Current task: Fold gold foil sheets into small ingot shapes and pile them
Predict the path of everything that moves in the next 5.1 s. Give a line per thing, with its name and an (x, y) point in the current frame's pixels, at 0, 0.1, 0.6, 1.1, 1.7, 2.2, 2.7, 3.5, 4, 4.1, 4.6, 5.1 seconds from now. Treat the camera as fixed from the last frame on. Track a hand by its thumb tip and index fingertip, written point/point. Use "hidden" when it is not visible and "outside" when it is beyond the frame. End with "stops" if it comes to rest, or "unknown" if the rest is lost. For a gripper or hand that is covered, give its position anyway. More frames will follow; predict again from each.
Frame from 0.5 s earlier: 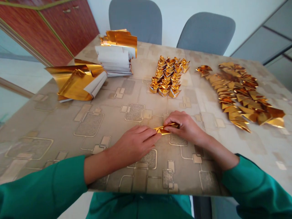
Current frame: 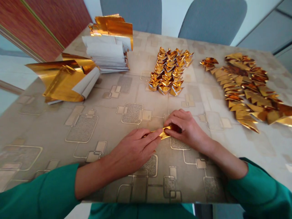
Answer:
small folded gold foil piece: (164, 133) (164, 133) (162, 132) (162, 134) (163, 135) (161, 135) (166, 132) (170, 130) (167, 128) (165, 127) (164, 128) (158, 136)
left hand: (152, 149)/(160, 139) (153, 149)/(159, 140) (153, 149)/(163, 139) (150, 158)/(160, 141) (155, 151)/(159, 143) (158, 134)/(157, 135) (164, 133)/(163, 134) (172, 134)/(163, 130) (169, 133)/(162, 127) (167, 130)/(159, 125) (167, 132)/(162, 123) (165, 130)/(159, 129)
right hand: (165, 129)/(167, 128) (165, 129)/(166, 128) (164, 131)/(164, 128) (169, 133)/(166, 127) (169, 129)/(168, 132) (166, 130)/(166, 130) (170, 130)/(170, 131) (182, 128)/(180, 132) (168, 139)/(173, 141) (170, 136)/(173, 137) (173, 134)/(175, 138) (164, 142)/(169, 146)

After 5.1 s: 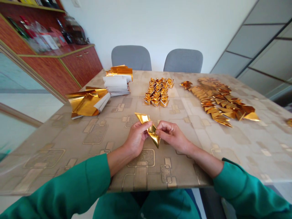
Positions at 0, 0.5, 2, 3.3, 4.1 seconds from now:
small folded gold foil piece: (151, 128) (153, 126) (154, 128) (154, 122) (153, 126)
left hand: (155, 123)/(152, 125) (153, 120)/(153, 121) (156, 127)/(151, 127) (155, 126)/(152, 127) (158, 130)/(156, 126)
right hand: (155, 131)/(160, 136) (157, 129)/(162, 133) (159, 137)/(153, 135) (157, 132)/(161, 128) (157, 132)/(162, 128)

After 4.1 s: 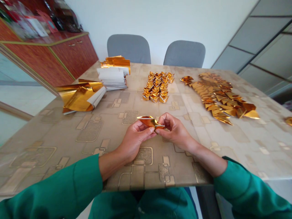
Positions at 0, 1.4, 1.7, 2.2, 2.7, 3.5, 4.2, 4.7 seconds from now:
left hand: (157, 128)/(154, 123) (154, 125)/(150, 120) (153, 125)/(149, 120) (154, 124)/(150, 120) (153, 124)/(141, 126) (152, 125)/(155, 122) (152, 122)/(147, 124) (149, 119)/(144, 120)
right hand: (155, 130)/(161, 126) (154, 128)/(160, 132) (157, 124)/(161, 131) (160, 120)/(160, 132) (157, 123)/(160, 133) (160, 122)/(163, 131) (155, 125)/(159, 121) (163, 121)/(158, 115)

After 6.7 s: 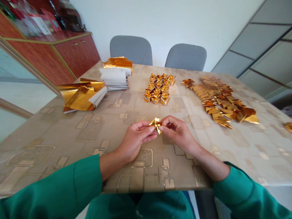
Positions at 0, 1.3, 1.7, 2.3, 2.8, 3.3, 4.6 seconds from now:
right hand: (160, 127)/(164, 131) (159, 128)/(164, 127) (160, 129)/(160, 125) (160, 127)/(163, 126) (159, 127)/(162, 130) (158, 126)/(162, 124) (162, 121)/(168, 131)

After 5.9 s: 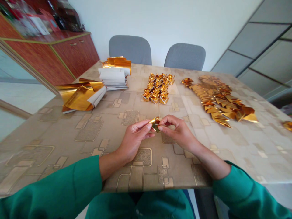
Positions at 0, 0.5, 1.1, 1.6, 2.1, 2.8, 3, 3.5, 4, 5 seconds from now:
small folded gold foil piece: (155, 123) (155, 125) (154, 125) (154, 123) (155, 125) (154, 121) (154, 122) (160, 129) (162, 135) (161, 130)
left hand: (154, 124)/(156, 121) (157, 128)/(158, 124) (155, 127)/(153, 123) (153, 125)/(149, 122) (155, 127)/(148, 124) (152, 122)/(148, 122) (153, 122)/(150, 123) (157, 128)/(155, 128) (158, 133)/(156, 134) (157, 133)/(152, 132)
right hand: (158, 127)/(160, 128) (158, 128)/(160, 131) (158, 124)/(161, 125) (154, 129)/(158, 134) (158, 125)/(164, 134) (158, 126)/(161, 134) (157, 128)/(160, 136) (161, 123)/(160, 133) (162, 129)/(168, 136) (163, 128)/(168, 133)

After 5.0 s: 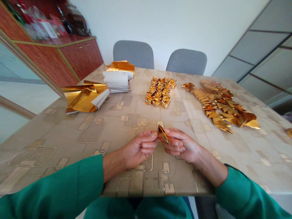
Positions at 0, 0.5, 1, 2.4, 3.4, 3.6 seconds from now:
small folded gold foil piece: (162, 134) (158, 136) (158, 137) (158, 133) (156, 138) (155, 135)
left hand: (159, 137)/(154, 136) (156, 135)/(154, 130) (157, 135)/(156, 132) (156, 130)/(154, 132) (159, 137)/(155, 131) (157, 135)/(154, 130)
right hand: (165, 132)/(170, 137) (163, 131)/(167, 137) (162, 131)/(168, 138) (161, 130)/(171, 141) (159, 132)/(166, 141) (160, 131)/(164, 139)

